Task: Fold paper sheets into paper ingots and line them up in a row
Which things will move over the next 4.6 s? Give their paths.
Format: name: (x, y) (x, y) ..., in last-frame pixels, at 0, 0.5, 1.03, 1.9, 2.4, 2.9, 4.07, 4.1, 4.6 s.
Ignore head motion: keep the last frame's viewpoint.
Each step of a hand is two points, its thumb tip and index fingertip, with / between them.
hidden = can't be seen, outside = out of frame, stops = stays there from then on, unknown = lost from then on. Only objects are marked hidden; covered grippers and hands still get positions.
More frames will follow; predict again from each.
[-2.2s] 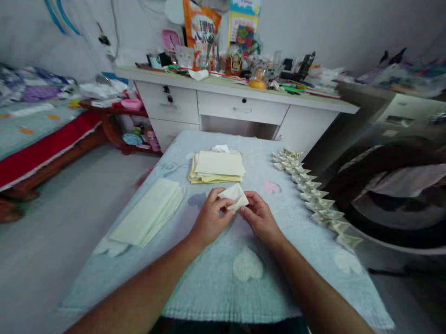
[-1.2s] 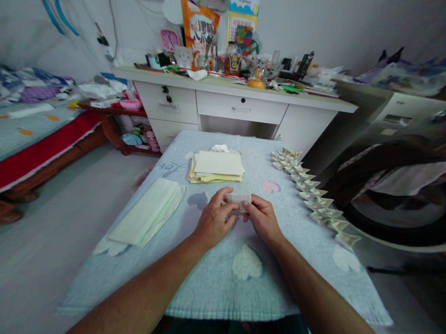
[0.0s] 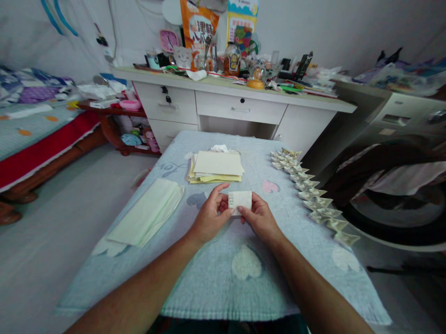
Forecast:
folded pale paper sheet: (240, 201) (234, 202) (236, 203) (236, 220) (238, 216) (238, 218) (232, 221) (231, 222) (227, 214)
left hand: (233, 209)/(229, 186) (231, 204)/(225, 187) (231, 203)/(232, 202) (236, 209)/(233, 216) (235, 212)/(231, 215) (235, 213)/(231, 215) (235, 209)/(233, 210) (235, 209)/(233, 211) (226, 199)/(223, 204)
right hand: (238, 208)/(238, 199) (240, 212)/(247, 186) (240, 206)/(239, 208) (239, 207)/(241, 210) (242, 206)/(243, 207) (243, 206)/(244, 210) (235, 212)/(238, 218) (234, 212)/(238, 218) (239, 208)/(241, 215)

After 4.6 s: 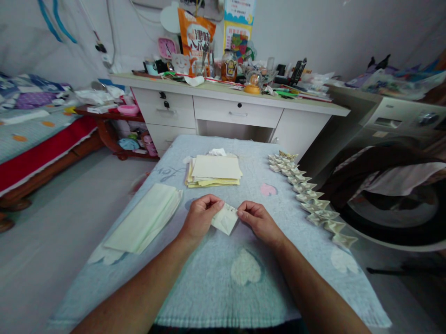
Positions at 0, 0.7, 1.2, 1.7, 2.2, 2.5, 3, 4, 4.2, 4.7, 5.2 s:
folded pale paper sheet: (225, 218) (229, 218) (233, 222) (234, 224) (226, 224) (224, 214) (236, 218) (236, 221) (236, 221) (236, 222) (236, 225)
left hand: (225, 203)/(222, 208) (227, 209)/(222, 210) (233, 214)/(230, 219) (233, 212)/(231, 219) (230, 208)/(228, 214) (223, 199)/(221, 205) (232, 216)/(232, 217) (232, 228)/(231, 223) (230, 227)/(233, 224) (228, 230)/(236, 224) (234, 225)/(235, 226)
right hand: (238, 212)/(239, 219) (240, 210)/(241, 212) (238, 211)/(239, 215) (238, 209)/(239, 216) (232, 214)/(235, 221) (235, 211)/(237, 215) (241, 208)/(243, 205) (237, 206)/(244, 201) (245, 207)/(245, 202) (241, 230)/(239, 221) (246, 225)/(239, 225)

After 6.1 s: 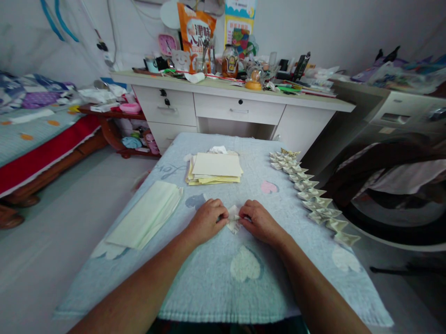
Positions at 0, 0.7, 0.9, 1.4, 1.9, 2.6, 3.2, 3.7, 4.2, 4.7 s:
left hand: (227, 221)/(226, 222) (225, 214)/(226, 218) (227, 215)/(226, 218) (226, 214)/(223, 218) (226, 212)/(223, 217) (225, 213)/(222, 217) (227, 210)/(233, 209) (233, 214)/(238, 216) stops
right hand: (241, 220)/(241, 222) (245, 215)/(245, 221) (244, 214)/(244, 219) (243, 213)/(245, 218) (243, 212)/(245, 217) (243, 212)/(246, 217) (243, 212)/(246, 217) (244, 213)/(247, 217) stops

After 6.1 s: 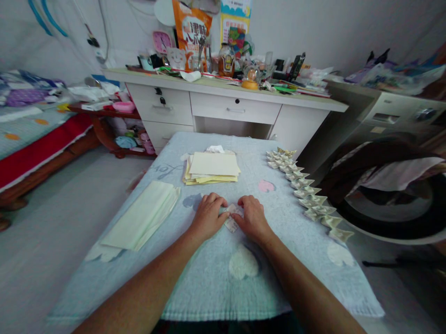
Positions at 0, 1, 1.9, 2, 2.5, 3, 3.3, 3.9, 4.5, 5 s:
left hand: (227, 213)/(227, 208) (232, 210)/(229, 216) (237, 215)/(229, 217) (236, 215)/(227, 220) (229, 214)/(225, 218) (237, 218)/(231, 215) (235, 213)/(229, 215) stops
right hand: (234, 214)/(238, 206) (234, 211)/(236, 214) (234, 216)/(235, 217) (235, 215)/(235, 217) (240, 213)/(236, 214) (233, 217)/(237, 221) (238, 212)/(241, 217) (244, 207)/(243, 218) (238, 212)/(243, 218) (234, 214)/(237, 219)

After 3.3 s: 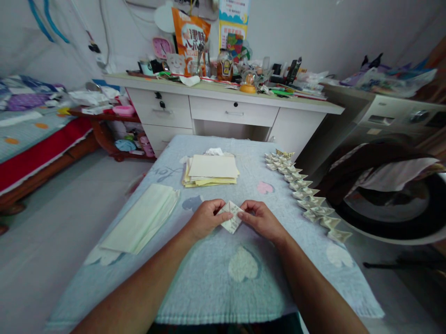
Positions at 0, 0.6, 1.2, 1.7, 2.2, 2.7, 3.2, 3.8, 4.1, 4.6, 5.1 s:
folded pale paper sheet: (231, 216) (230, 216) (227, 217) (228, 218) (232, 219) (238, 214) (232, 220) (228, 220) (230, 207) (233, 209) (235, 218)
left hand: (234, 215)/(229, 217) (232, 213)/(232, 215) (234, 216)/(230, 216) (232, 216)/(230, 218) (233, 220)/(232, 222) (227, 214)/(223, 220) (233, 217)/(229, 211) (230, 212)/(224, 214) (225, 206)/(220, 206) (231, 215)/(228, 206) (224, 218)/(227, 219)
right hand: (237, 214)/(240, 218) (243, 209)/(242, 220) (237, 214)/(242, 220) (233, 216)/(236, 221) (234, 217)/(234, 220) (239, 213)/(239, 216) (233, 221)/(235, 223) (238, 212)/(240, 222) (238, 212)/(236, 205) (236, 212)/(238, 213) (240, 218)/(236, 214)

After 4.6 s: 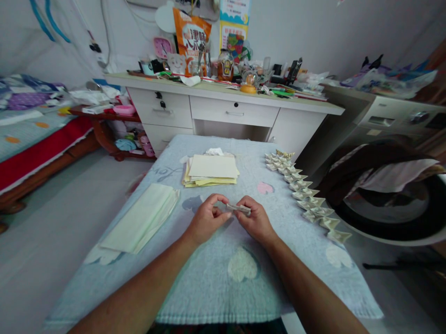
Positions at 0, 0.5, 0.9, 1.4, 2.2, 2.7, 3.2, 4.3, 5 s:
left hand: (231, 215)/(227, 206) (223, 218)/(227, 219) (223, 223)/(226, 222) (225, 223)/(226, 226) (225, 216)/(225, 221) (223, 214)/(223, 219) (224, 216)/(220, 220) (224, 216)/(220, 220) (227, 216)/(234, 214)
right hand: (236, 212)/(237, 213) (239, 218)/(236, 214) (243, 224)/(235, 221) (244, 220)/(241, 220) (241, 212)/(241, 217) stops

